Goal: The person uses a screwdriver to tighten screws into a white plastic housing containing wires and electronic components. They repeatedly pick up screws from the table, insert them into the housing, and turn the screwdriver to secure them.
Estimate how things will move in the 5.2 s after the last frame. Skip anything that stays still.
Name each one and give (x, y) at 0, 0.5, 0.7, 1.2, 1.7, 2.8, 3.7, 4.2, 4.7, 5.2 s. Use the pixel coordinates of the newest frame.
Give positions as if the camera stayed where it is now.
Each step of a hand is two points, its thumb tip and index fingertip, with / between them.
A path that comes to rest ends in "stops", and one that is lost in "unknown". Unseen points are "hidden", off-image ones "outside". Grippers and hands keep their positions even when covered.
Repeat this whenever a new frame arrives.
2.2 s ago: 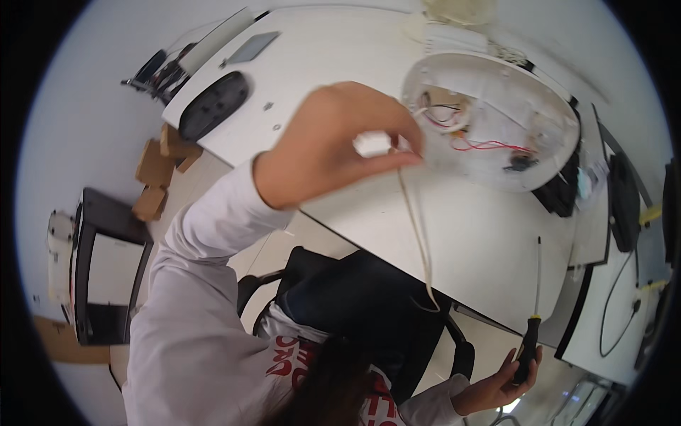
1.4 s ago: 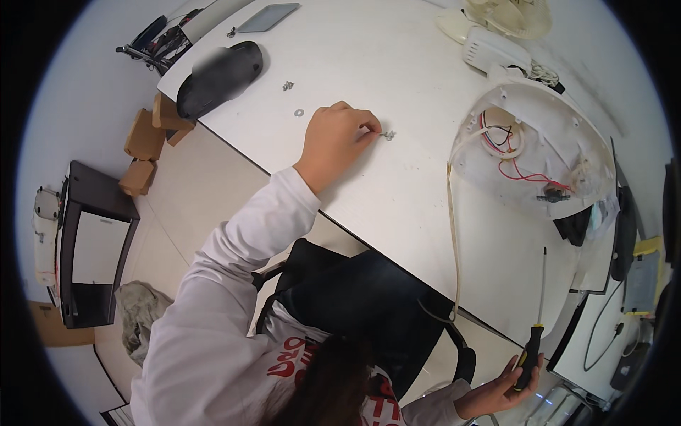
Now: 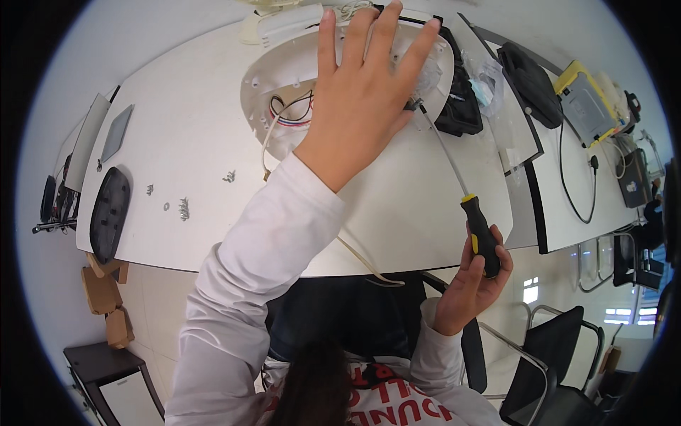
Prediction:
black and yellow screwdriver: (468, 199) (468, 199) (467, 199) (468, 200) (469, 199) (464, 202) (472, 192) (475, 192) stops
left hand: (410, 109)/(435, 25) (403, 106)/(426, 25) (407, 107)/(427, 23) (407, 101)/(419, 25) (408, 102)/(419, 25) (406, 98)/(421, 24) (486, 225)/(484, 226) (491, 233)/(491, 227) (495, 224)/(499, 217) (496, 227)/(496, 212)
right hand: (482, 257)/(497, 245) (486, 253)/(496, 239) (486, 255)/(495, 237) (486, 262)/(496, 244) (492, 254)/(509, 227) (482, 237)/(481, 220) (472, 245)/(510, 224) (485, 258)/(509, 238) (493, 262)/(512, 243) (492, 265)/(512, 243)

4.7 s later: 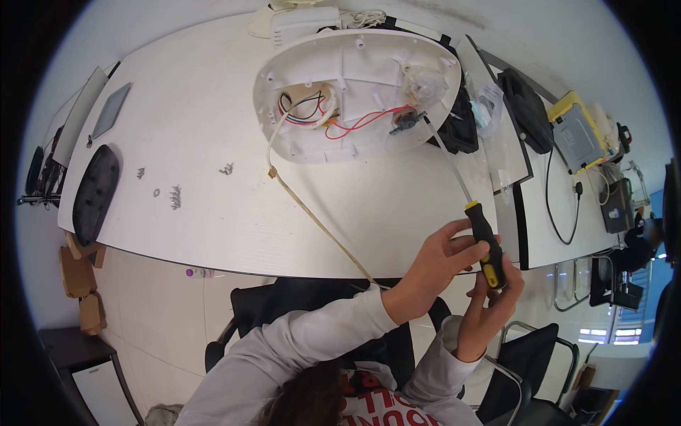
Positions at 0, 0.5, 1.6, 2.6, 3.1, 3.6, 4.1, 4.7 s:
left hand: (486, 238)/(488, 232) (487, 240)/(486, 227) (476, 232)/(481, 221) (475, 233)/(473, 215) (478, 230)/(479, 215) (468, 230)/(471, 212) (458, 217)/(466, 198) (425, 152)/(419, 128)
right hand: (480, 274)/(498, 256) (478, 276)/(498, 257) (481, 280)/(492, 260) (463, 287)/(473, 277) (463, 286)/(489, 264) (467, 279)/(503, 252) (459, 277)/(486, 254) (460, 279)/(485, 252)

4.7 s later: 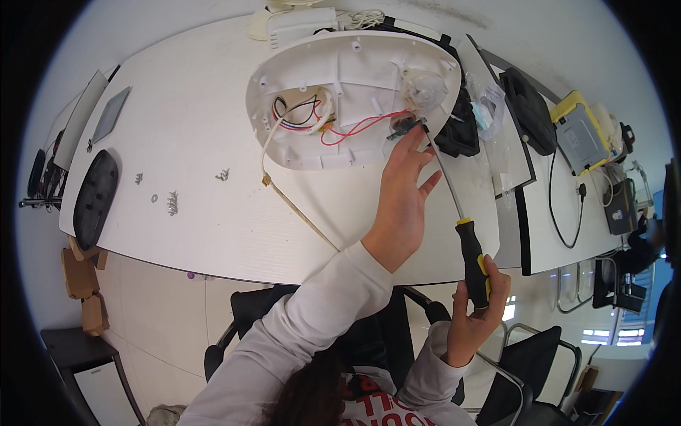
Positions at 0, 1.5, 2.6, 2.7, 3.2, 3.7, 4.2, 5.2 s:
black and yellow screwdriver: (464, 222) (468, 255) (467, 239) (459, 234) (444, 227) (437, 229) stops
small silver screw: (422, 121) (229, 200) hidden hidden hidden hidden hidden hidden
left hand: (424, 156)/(418, 131) (226, 208)/(223, 203) (336, 249)/(338, 235) (383, 245)/(391, 221) (389, 221)/(386, 182) (393, 210)/(376, 168) unknown
right hand: (459, 286)/(486, 259) (477, 307)/(499, 276) (486, 298)/(489, 268) (481, 292)/(481, 263) (465, 280)/(465, 256) (444, 282)/(460, 259) (438, 283)/(456, 260) (443, 288)/(442, 280)

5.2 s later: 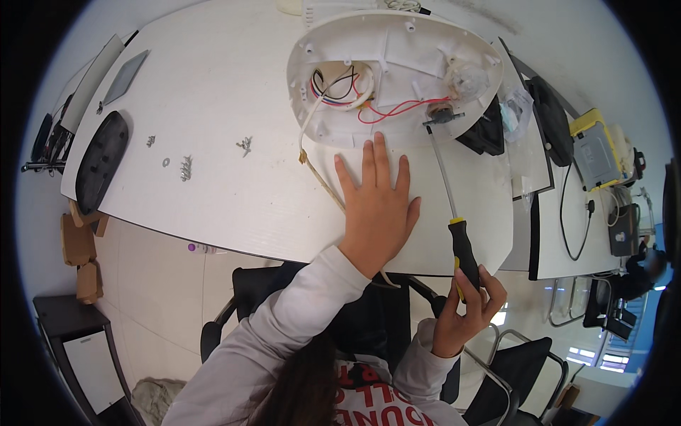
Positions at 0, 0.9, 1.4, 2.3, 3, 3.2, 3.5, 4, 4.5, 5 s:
left hand: (413, 198)/(403, 159) (463, 267)/(463, 264) (455, 273)/(462, 266) (460, 260)/(468, 260) (473, 267)/(481, 260) (468, 263)/(469, 250) (465, 261)/(477, 250) (456, 252)/(467, 245) (458, 247)/(467, 228) (426, 147)/(416, 129)
right hand: (456, 282)/(457, 273) (474, 300)/(472, 281) (457, 290)/(474, 279) (458, 294)/(478, 279) (460, 300)/(460, 290) (474, 302)/(492, 284) (464, 297)/(474, 290) (470, 303)/(488, 280) (457, 294)/(454, 291) (454, 295)/(460, 290)

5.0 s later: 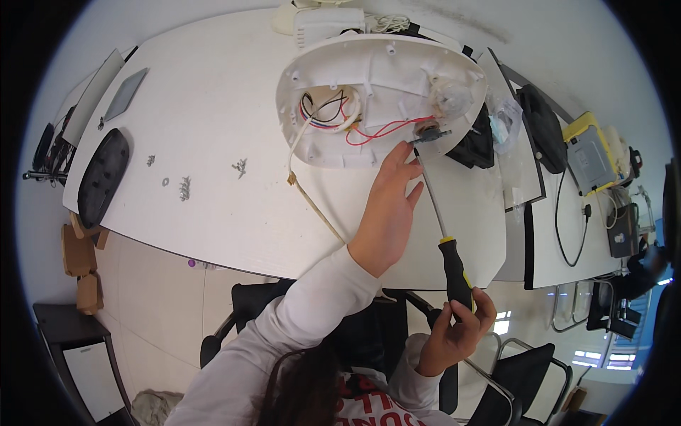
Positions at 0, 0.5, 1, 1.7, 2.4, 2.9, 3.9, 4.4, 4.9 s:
black and yellow screwdriver: (446, 241) (444, 244) (456, 258) (462, 290) (461, 292) (460, 291) (467, 286) (471, 261) (464, 251)
small silver screw: (413, 146) (413, 145) (415, 148) (417, 142) (417, 142) (417, 143) (410, 251) (301, 217) (229, 193)
left hand: (413, 166)/(406, 147) (413, 168)/(415, 147) (412, 154)/(415, 150) (413, 140)/(416, 144) (408, 140)/(419, 144) (409, 142)/(417, 145) (402, 253)/(409, 242) (239, 201)/(235, 195) (190, 209)/(184, 204)
right hand: (447, 308)/(452, 303) (446, 309)/(452, 305) (469, 320)/(483, 315) (479, 344)/(497, 338) (481, 343)/(498, 336) (480, 343)/(496, 336) (487, 337)/(501, 327) (495, 312)/(508, 300) (488, 304)/(502, 290)

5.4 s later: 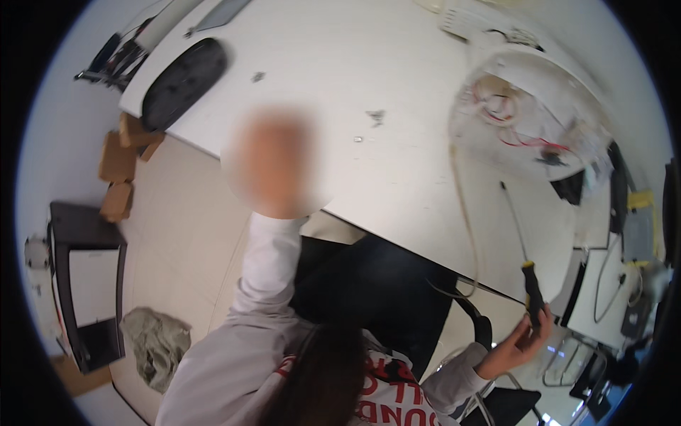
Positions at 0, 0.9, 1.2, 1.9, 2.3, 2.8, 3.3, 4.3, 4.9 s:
black and yellow screwdriver: (528, 264) (505, 220) stops
small silver screw: hidden (513, 263) (504, 248) (583, 128) (566, 101) stops
left hand: (295, 131)/(293, 127) (510, 259)/(510, 248) (498, 246)/(499, 237) (546, 90)/(557, 50) (541, 95)/(565, 65) (538, 95)/(563, 67) stops
right hand: (529, 318)/(543, 310) (496, 265)/(520, 252) (493, 252)/(510, 246) (578, 136)/(588, 130) (566, 110)/(574, 105) (565, 102)/(572, 100) (565, 95)/(574, 99) (560, 93)/(575, 95) (559, 97)/(575, 98)

